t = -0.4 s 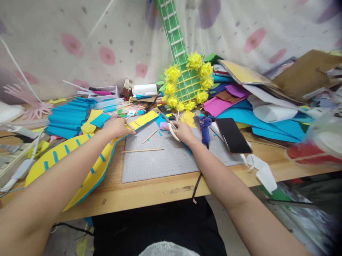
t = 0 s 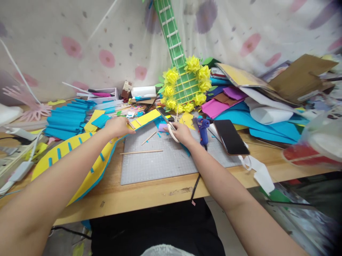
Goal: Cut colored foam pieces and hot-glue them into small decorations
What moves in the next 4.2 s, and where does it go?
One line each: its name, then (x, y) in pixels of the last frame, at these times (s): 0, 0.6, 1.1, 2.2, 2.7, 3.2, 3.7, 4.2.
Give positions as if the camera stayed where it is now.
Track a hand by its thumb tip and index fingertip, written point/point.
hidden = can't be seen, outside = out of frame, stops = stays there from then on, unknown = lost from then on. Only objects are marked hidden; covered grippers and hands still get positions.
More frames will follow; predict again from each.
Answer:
white-handled scissors: (170, 128) (174, 125) (178, 121) (171, 127) stops
yellow and blue foam guitar: (88, 156) (100, 145) stops
short wooden stick piece: (131, 126) (142, 123) (132, 113) (142, 121) (135, 124) stops
left hand: (137, 132)/(130, 127) (146, 129)/(140, 121) (139, 117)/(135, 117) (146, 125)/(140, 120) (138, 129)/(134, 122) (140, 128)/(134, 122) (142, 123)/(135, 120) (135, 109)/(135, 111)
right hand: (164, 128)/(168, 129) (168, 123)/(173, 128) (170, 120)/(173, 126) (165, 127)/(169, 128) stops

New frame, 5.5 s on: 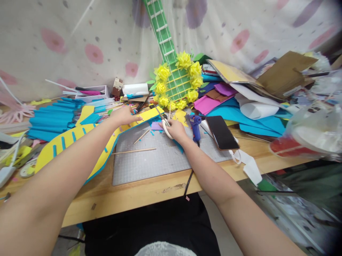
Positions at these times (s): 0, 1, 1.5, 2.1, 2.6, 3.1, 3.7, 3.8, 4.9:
left hand: (142, 120)/(134, 114) (148, 121)/(140, 115) (148, 122)/(139, 116) (149, 122)/(141, 115) (129, 104)/(132, 104) (127, 110)/(125, 107) (143, 116)/(144, 105) (146, 115)/(146, 104) unknown

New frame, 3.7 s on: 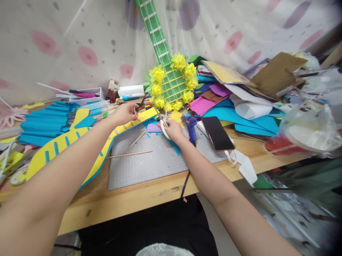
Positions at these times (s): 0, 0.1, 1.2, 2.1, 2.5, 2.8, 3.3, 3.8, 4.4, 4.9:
white-handled scissors: (162, 125) (162, 125) (163, 124) (164, 124) (163, 125) (162, 125) (162, 126) (165, 123) (166, 118) (166, 119)
medium wooden stick: (138, 139) (138, 139) (138, 139) (138, 139) (138, 139) (138, 139) (141, 137) (144, 101) (148, 106) (150, 109)

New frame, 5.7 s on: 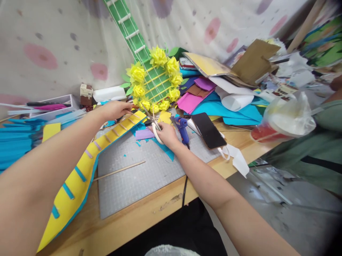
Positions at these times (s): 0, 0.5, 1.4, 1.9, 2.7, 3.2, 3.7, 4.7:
white-handled scissors: (154, 126) (156, 125) (148, 143) (148, 143) (148, 141) (148, 142) (148, 142) (145, 144)
medium wooden stick: (135, 111) (135, 117) (127, 142) (128, 142) (126, 140) (127, 141) (127, 142) (125, 144)
left hand: (130, 113)/(130, 114) (131, 123)/(131, 124) (124, 149)/(124, 150) (123, 148)/(124, 149) stops
right hand: (149, 127)/(155, 131) (148, 128)/(152, 128) (141, 154)/(147, 146) (140, 154)/(145, 146) stops

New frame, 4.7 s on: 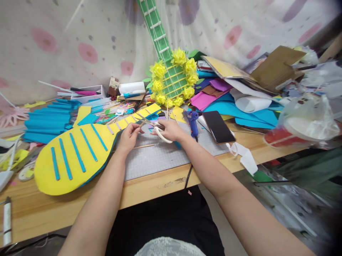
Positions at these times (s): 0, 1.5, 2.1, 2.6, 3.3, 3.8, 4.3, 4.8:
white-handled scissors: (158, 130) (156, 139) stops
medium wooden stick: (141, 126) (135, 120) (139, 122) hidden hidden hidden hidden hidden
left hand: (140, 129)/(140, 128) (136, 123)/(136, 123) (139, 125)/(140, 120) (138, 130)/(141, 123) (138, 130)/(142, 125) stops
right hand: (152, 133)/(159, 131) (152, 132)/(155, 132) (145, 118)/(148, 122) (156, 113)/(157, 114) stops

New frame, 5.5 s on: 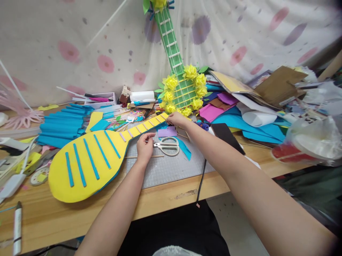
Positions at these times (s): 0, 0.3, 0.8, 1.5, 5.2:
white-handled scissors: (166, 146) (166, 146) (166, 146) (166, 146) (156, 139)
medium wooden stick: hidden hidden (158, 137) (158, 141) (143, 129)
left hand: (151, 139)/(155, 135) (151, 138)/(155, 134) (161, 141)/(162, 138) (160, 141)/(158, 145) (144, 136)/(144, 141)
right hand: (167, 121)/(167, 124) (167, 120)/(166, 122) (165, 141)/(164, 143) (160, 140)/(160, 140) (155, 141)/(159, 138)

